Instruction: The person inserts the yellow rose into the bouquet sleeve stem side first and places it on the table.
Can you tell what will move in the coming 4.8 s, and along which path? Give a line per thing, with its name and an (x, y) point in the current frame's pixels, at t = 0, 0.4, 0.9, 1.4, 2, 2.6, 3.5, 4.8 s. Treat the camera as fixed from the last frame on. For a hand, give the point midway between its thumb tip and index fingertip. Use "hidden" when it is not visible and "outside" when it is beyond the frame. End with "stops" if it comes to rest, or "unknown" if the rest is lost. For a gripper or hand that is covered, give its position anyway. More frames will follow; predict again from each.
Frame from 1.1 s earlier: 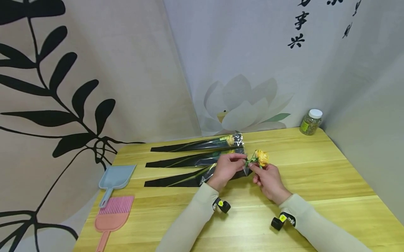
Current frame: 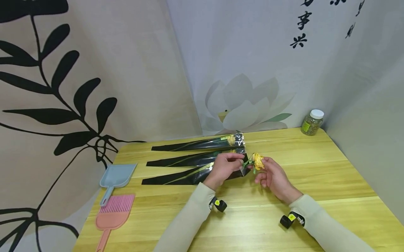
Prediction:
yellow rose: (256, 161) (255, 161) (252, 160) (249, 163) (247, 167) (244, 170) (241, 172) (236, 173)
left hand: (240, 159) (241, 160) (241, 158) (243, 157) (242, 157) (241, 158) (244, 159) (231, 163)
right hand: (255, 160) (254, 159) (251, 159) (247, 161) (243, 163) (238, 165) (236, 168) (248, 167)

